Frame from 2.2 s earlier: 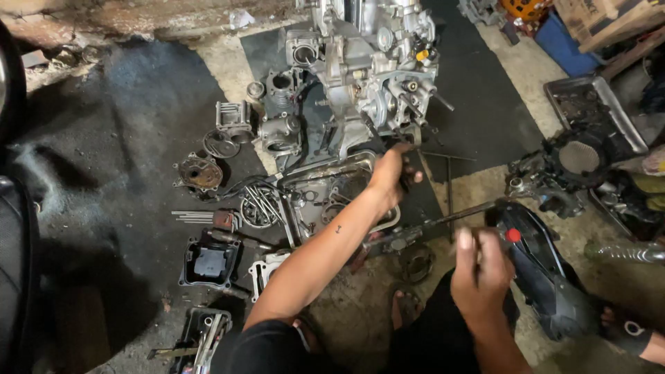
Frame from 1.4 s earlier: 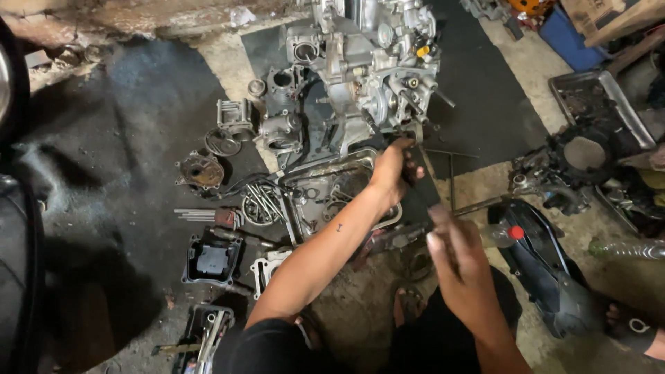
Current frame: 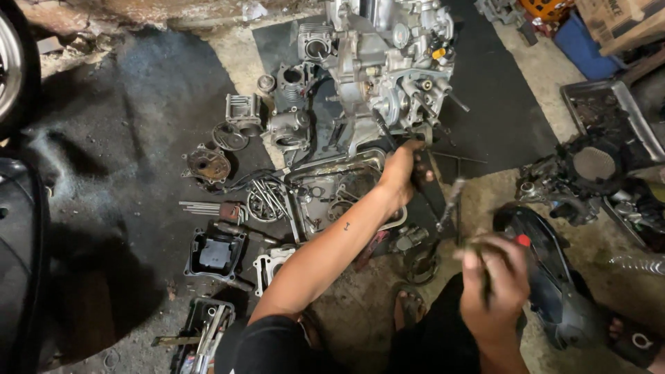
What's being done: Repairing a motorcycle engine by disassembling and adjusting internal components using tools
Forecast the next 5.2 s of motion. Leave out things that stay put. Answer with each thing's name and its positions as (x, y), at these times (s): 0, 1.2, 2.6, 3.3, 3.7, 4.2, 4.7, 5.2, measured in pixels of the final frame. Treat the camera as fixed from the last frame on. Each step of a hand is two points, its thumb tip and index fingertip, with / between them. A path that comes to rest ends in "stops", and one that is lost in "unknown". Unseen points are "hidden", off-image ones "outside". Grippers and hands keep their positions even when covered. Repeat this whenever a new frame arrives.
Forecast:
black T-handle socket wrench: (426, 199) (432, 191) (430, 195) (442, 193) (432, 189) (444, 178) (442, 177) (425, 186)
left hand: (417, 141)/(421, 151) (429, 140)/(433, 151) (421, 144)/(424, 151) (426, 143)/(426, 148) (421, 137)/(427, 143) (428, 131)/(435, 141) (423, 130)/(427, 134) (418, 135)/(420, 142)
right hand: (464, 255)/(459, 255) (436, 250)/(437, 227) (438, 254)/(455, 200) (459, 278)/(462, 271) (438, 257)/(448, 201) (461, 245)/(465, 220) (470, 227)/(452, 210) (409, 264)/(401, 226)

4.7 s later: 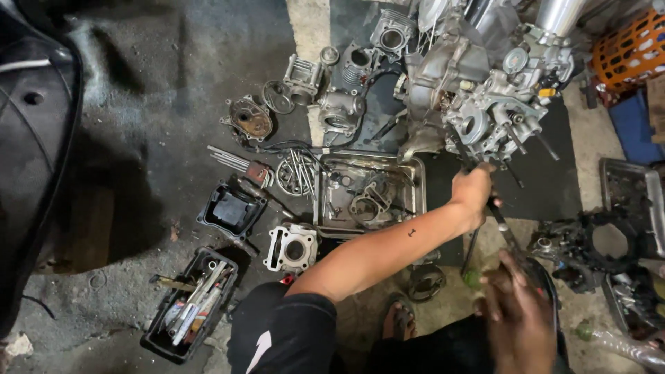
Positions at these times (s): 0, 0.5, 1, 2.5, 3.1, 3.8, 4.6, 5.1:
black T-handle socket wrench: (499, 219) (478, 222) (480, 224) (488, 230) (490, 229) (489, 226) (493, 250) (481, 285)
left hand: (489, 166)/(491, 171) (483, 168)/(479, 175) (486, 171)/(485, 180) (489, 173)/(492, 183) (489, 171)/(487, 179) (484, 172)/(483, 179) (450, 137)/(449, 142) (369, 148)/(367, 142)
right hand: (522, 279)/(502, 255) (446, 294)/(446, 254) (452, 303)/(444, 273) (531, 302)/(556, 281) (521, 301)/(537, 287) (479, 289)/(496, 265) (490, 303)/(491, 289) (508, 337)/(515, 319)

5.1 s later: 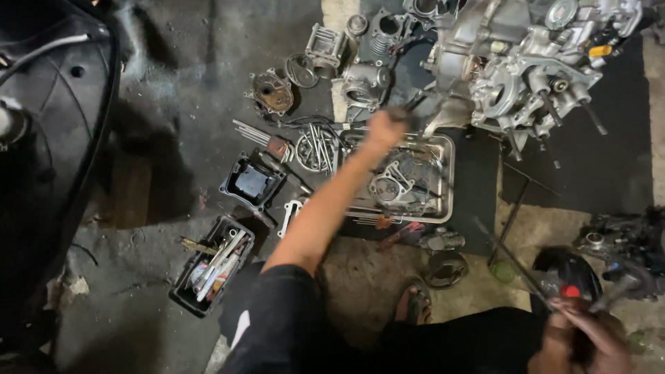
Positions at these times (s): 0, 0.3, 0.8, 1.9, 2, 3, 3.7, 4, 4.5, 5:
black T-handle socket wrench: (525, 272) (487, 259) (504, 254) (534, 157) (534, 157) (546, 151) (547, 180) (537, 182) stops
left hand: (406, 124)/(404, 117) (324, 136)/(316, 137) (376, 138)/(361, 153) (513, 86)/(502, 71) (511, 88)/(502, 72) (534, 94)/(530, 111) (554, 127)/(555, 132) (557, 133)/(556, 138) (556, 129)/(556, 131) (555, 121)/(556, 128)
right hand: (553, 330)/(562, 312) (540, 318)/(543, 314) (547, 307)/(560, 300) (553, 211)/(554, 208) (553, 209)/(552, 206) (561, 211)/(559, 179) (509, 261)/(505, 214) (585, 271)/(583, 269) (585, 271)/(638, 217) (538, 287)/(526, 244)

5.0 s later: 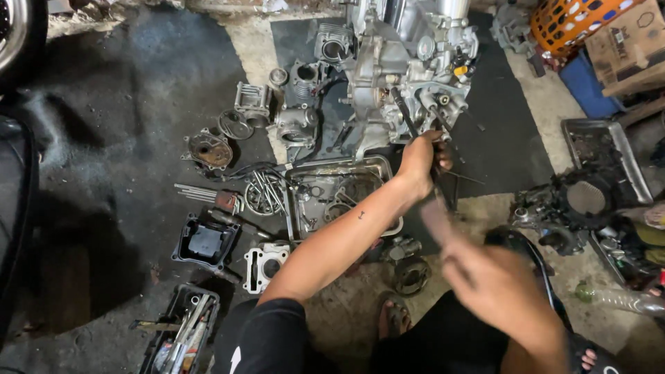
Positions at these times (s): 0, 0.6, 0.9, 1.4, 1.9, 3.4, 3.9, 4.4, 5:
black T-handle socket wrench: (431, 181) (436, 177) (436, 176) (432, 143) (438, 90) (496, 294) (464, 281) (443, 273) (443, 273)
steel T-handle socket wrench: (455, 197) (455, 197) (455, 197) (455, 197) (455, 197) (455, 197) (455, 197) (443, 207) (461, 204)
left hand: (436, 133)/(438, 138) (435, 133)/(443, 140) (432, 131)/(441, 138) (393, 114)/(386, 122) (392, 105)/(384, 93) (386, 234)/(379, 228) (377, 241)/(368, 238) (362, 239)/(354, 236) (377, 235)/(375, 225)
right hand: (453, 269)/(434, 236) (446, 278)/(440, 269) (448, 242)/(500, 192) (446, 228)/(445, 213) (434, 224)/(440, 206) (478, 328)/(465, 329) (450, 304)/(449, 312) (433, 244)/(444, 237) (456, 216)/(455, 222)

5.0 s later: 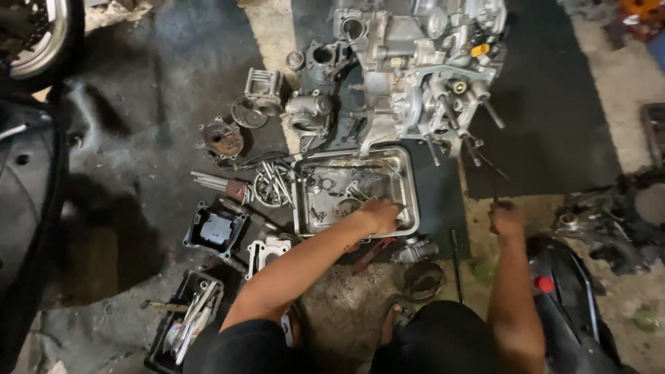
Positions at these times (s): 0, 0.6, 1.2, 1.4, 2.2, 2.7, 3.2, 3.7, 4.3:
steel T-handle socket wrench: (495, 195) (580, 227) (507, 259) (466, 223) (445, 180) (446, 177) (451, 140) (451, 168) (444, 179)
left hand: (395, 223)/(396, 213) (574, 257)/(575, 249) (461, 235)/(481, 240) (450, 206)/(459, 180) (435, 93)/(430, 82) (430, 86)/(430, 86) (421, 84)/(421, 83) (459, 108)/(465, 116) (463, 116)/(463, 119)
right hand: (490, 207)/(490, 214) (525, 286)/(538, 280) (561, 300)/(570, 286) (503, 266)/(494, 267) (450, 236)/(452, 202) (454, 218)/(456, 187) (452, 182)/(461, 157) (472, 209)/(457, 165) (420, 254)/(424, 196)

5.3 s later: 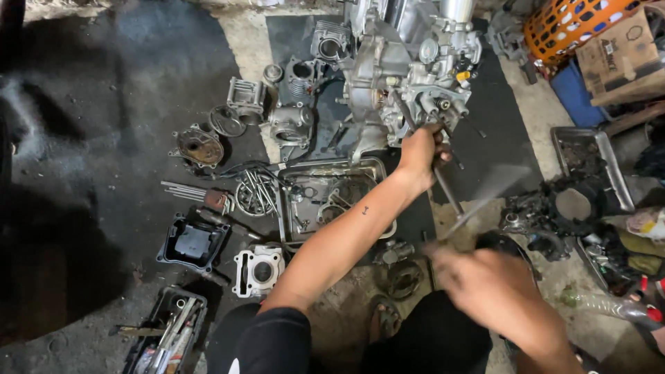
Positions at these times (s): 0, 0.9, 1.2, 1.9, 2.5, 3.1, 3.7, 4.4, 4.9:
steel T-handle socket wrench: (441, 179) (439, 180) (442, 179) (436, 186) (436, 182) (430, 186) (435, 188) (432, 190) (423, 195)
left hand: (436, 127)/(438, 130) (435, 125)/(436, 129) (433, 126)/(435, 132) (430, 124)/(432, 132) (432, 124)/(434, 133) (427, 127)/(430, 133) (432, 132)/(433, 137) (422, 130)/(428, 134) (398, 121)/(399, 126)
right hand: (456, 265)/(439, 245) (489, 236)/(515, 195) (487, 248)/(495, 239) (481, 257)/(477, 225) (498, 231)/(507, 182) (444, 277)/(426, 239) (453, 273)/(430, 236) (458, 257)/(481, 219) (432, 251)/(448, 198)

